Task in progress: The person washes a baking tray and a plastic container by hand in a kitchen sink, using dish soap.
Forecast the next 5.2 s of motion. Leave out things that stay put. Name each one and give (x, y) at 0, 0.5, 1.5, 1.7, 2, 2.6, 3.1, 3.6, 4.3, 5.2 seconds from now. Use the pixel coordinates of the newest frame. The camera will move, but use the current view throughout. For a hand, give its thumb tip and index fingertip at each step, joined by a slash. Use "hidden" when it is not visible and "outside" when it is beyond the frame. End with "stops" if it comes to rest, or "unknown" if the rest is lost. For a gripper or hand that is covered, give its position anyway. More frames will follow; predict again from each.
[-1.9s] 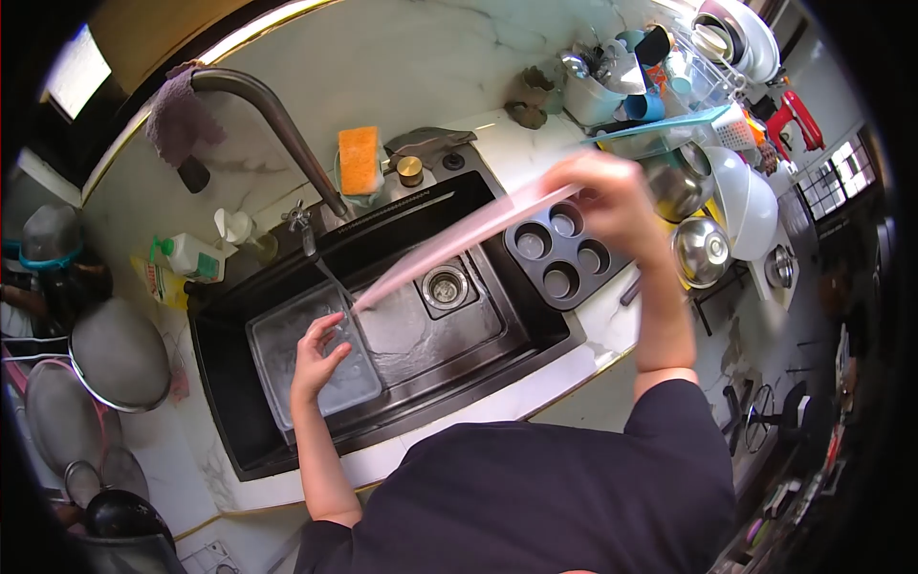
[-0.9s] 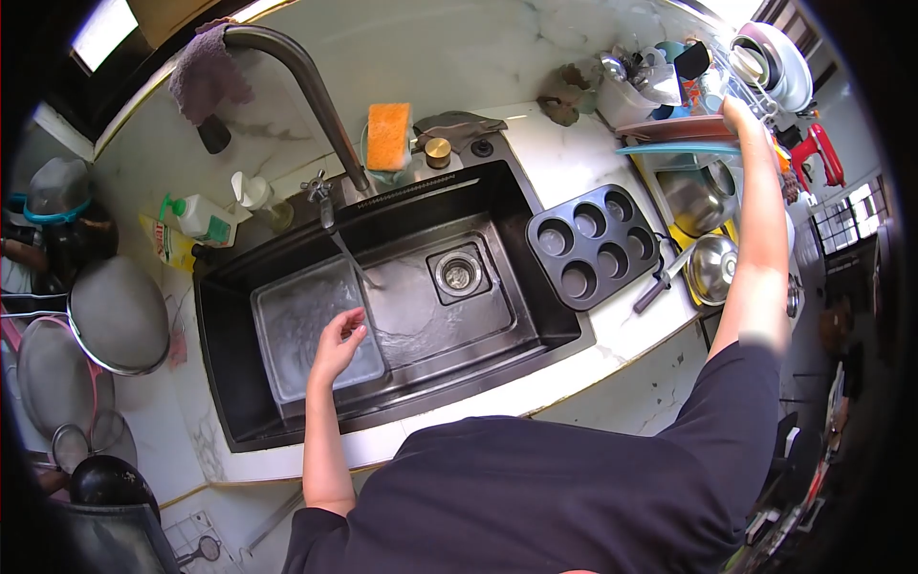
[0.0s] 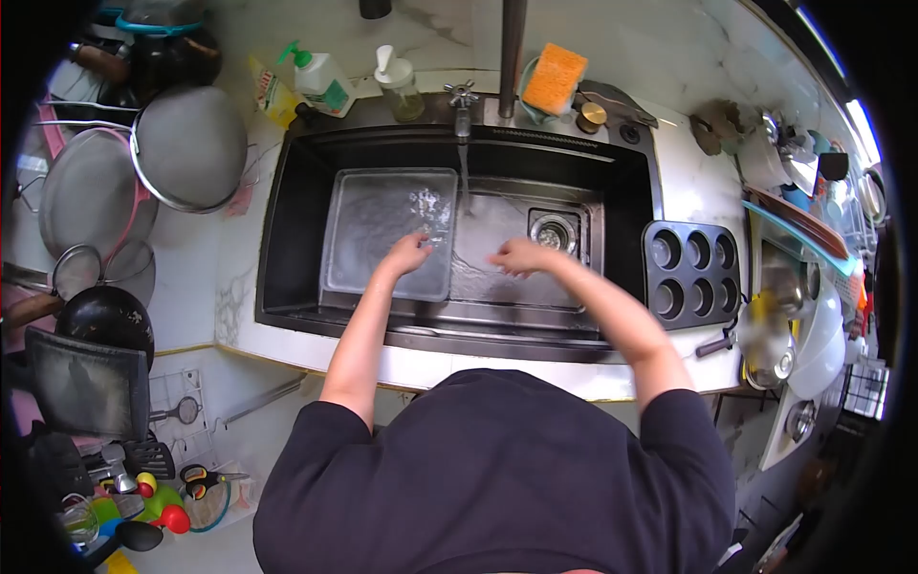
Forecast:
clear plastic container: (392, 234) (418, 239) (493, 252) (476, 254) (472, 258) (499, 245) (487, 238) (479, 236) (480, 252) (483, 231)
left hand: (431, 248)/(425, 237) (416, 248)/(407, 238) (420, 232)/(418, 240) (400, 217)/(402, 226) (394, 218)/(397, 226) (430, 261)/(426, 255) (421, 254)/(414, 225) (415, 265)/(411, 235) (417, 254)/(408, 240) (415, 235)/(411, 211)
right hand: (486, 256)/(502, 268) (483, 276)/(489, 288) (574, 275)/(581, 288) (566, 253)/(574, 276) (572, 249)/(575, 280) (571, 286)/(581, 286) (550, 289)/(551, 287) (557, 281)/(558, 266) (555, 291)/(548, 285) (538, 290)/(537, 281)

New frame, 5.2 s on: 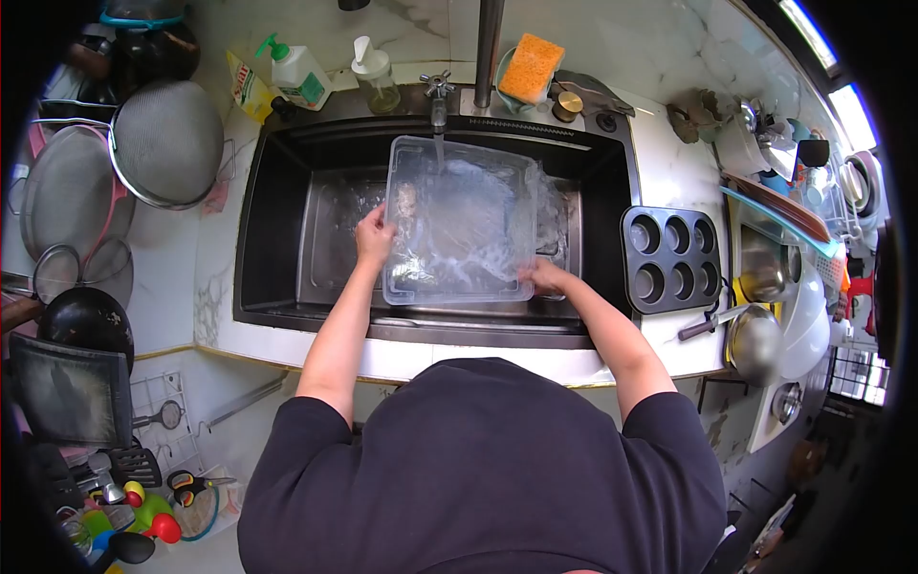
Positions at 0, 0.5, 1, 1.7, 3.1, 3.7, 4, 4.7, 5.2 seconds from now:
left hand: (392, 226)/(388, 203) (380, 236)/(369, 225) (379, 218)/(377, 211) (379, 221)/(382, 196) (400, 227)/(396, 222) (393, 211)/(390, 202) (387, 211)/(382, 202) (398, 224)/(395, 212) (437, 257)/(391, 207)
right hand: (517, 278)/(515, 270) (522, 267)/(513, 249) (519, 271)/(521, 239) (531, 242)/(526, 234) (537, 236)/(544, 217) (531, 239)/(536, 227) (521, 247)/(525, 234) (536, 231)/(544, 205) (549, 218)/(556, 202)

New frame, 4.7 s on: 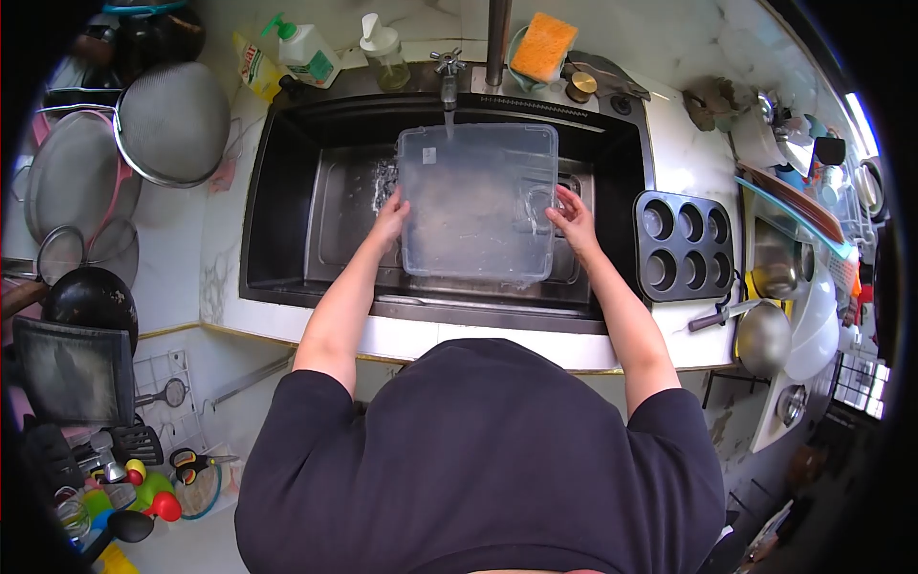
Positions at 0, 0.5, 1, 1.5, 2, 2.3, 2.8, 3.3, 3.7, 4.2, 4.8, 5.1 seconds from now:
clear plastic container: (478, 201) (487, 199) (499, 203) (466, 199) (456, 203) (488, 212) (463, 199) (425, 198) (471, 211) (489, 168) (482, 199) (485, 210)
left hand: (406, 201)/(404, 190) (446, 236)/(400, 184) (444, 275)/(425, 190) (402, 188)/(395, 172) (402, 199)/(377, 183) (444, 225)/(407, 186) (389, 187)/(388, 178) (351, 195)/(350, 191) (398, 204)/(401, 194) (397, 199)/(403, 179) (398, 205)/(395, 193) (407, 206)/(403, 198)
right hand: (547, 212)/(556, 186) (560, 199)/(568, 183) (570, 203)/(572, 195) (537, 208)/(540, 198) (521, 199)/(539, 188) (548, 216)/(572, 200) (530, 201)/(542, 189) (492, 192)/(499, 172) (535, 200)/(545, 185) (593, 190)/(567, 199) (558, 218)/(556, 233) (557, 222)/(560, 232)

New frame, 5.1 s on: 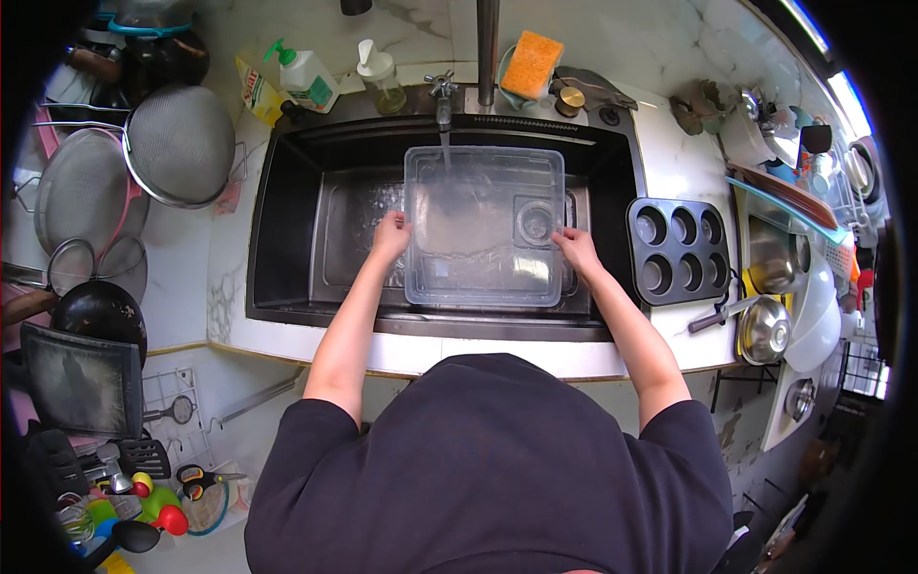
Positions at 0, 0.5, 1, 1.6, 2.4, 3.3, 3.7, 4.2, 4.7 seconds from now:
clear plastic container: (483, 227) (489, 235) (458, 225) (495, 223) (398, 213) (400, 202) (363, 183) (332, 192) (325, 180)
left hand: (407, 226)/(403, 218) (412, 216)/(403, 212) (388, 229)/(382, 216) (422, 206)/(425, 220) (310, 220)/(308, 216) (303, 179)/(274, 173) (311, 205)/(296, 215) (346, 225)/(352, 228) (359, 243)/(363, 246)
right hand: (553, 235)/(557, 244) (551, 246)/(551, 235) (532, 230)/(536, 214) (563, 233)/(572, 215) (450, 222)/(448, 215) (478, 211)/(488, 192) (470, 190)/(472, 188) (425, 208)/(429, 207) (417, 192)/(419, 190)

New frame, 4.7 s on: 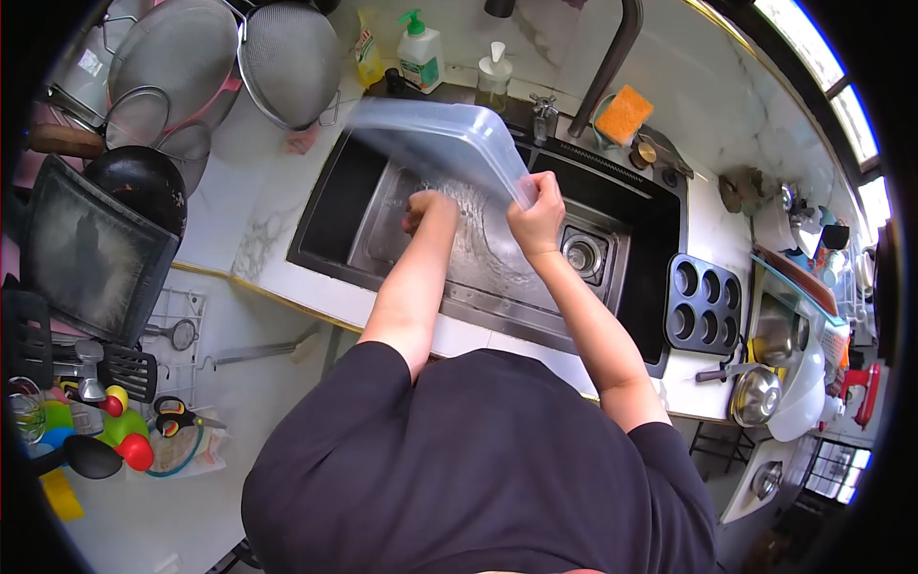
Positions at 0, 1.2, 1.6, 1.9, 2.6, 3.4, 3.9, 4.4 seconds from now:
clear plastic container: (442, 148) (460, 207) (451, 214) (467, 218) (477, 202) (529, 182) (622, 275) (653, 374)
left hand: (410, 228)/(412, 232) (368, 156)/(360, 165) (378, 162)/(365, 162) (409, 163)/(389, 163) (410, 159)/(394, 161) (427, 169)/(410, 173) (512, 183)/(525, 175) (463, 221)/(468, 204)
right hand: (523, 188)/(527, 187) (532, 174)/(527, 173) (542, 180)/(537, 183) (563, 100)/(554, 100) (529, 103)/(536, 94) (606, 257)/(606, 254) (654, 296)/(661, 297) (689, 374)/(700, 386)

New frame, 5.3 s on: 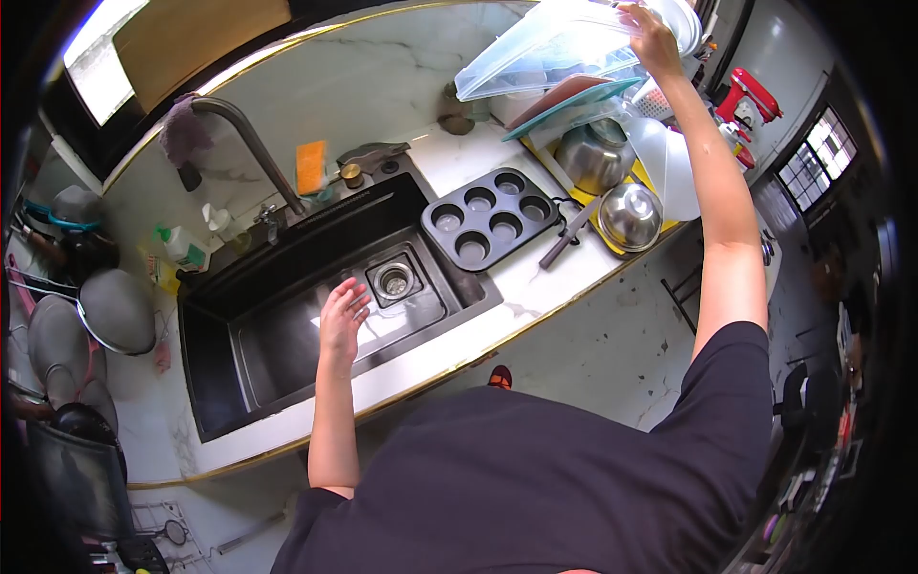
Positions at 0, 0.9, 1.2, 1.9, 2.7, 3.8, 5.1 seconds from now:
clear plastic container: (552, 49) (586, 77) (583, 84) (572, 110) (562, 84) (591, 93) (583, 101)
left hand: (349, 290)/(354, 281) (456, 231)/(454, 225) (455, 235)/(452, 230) (459, 240)/(456, 232) (533, 105)/(518, 71) (607, 132)/(618, 91) (438, 250)/(431, 251)
right hand: (628, 27)/(625, 9) (622, 63)/(612, 49) (633, 70)/(617, 53) (633, 90)/(614, 74) (624, 77)/(607, 59) (642, 86)/(627, 61) (555, 247)/(548, 241)

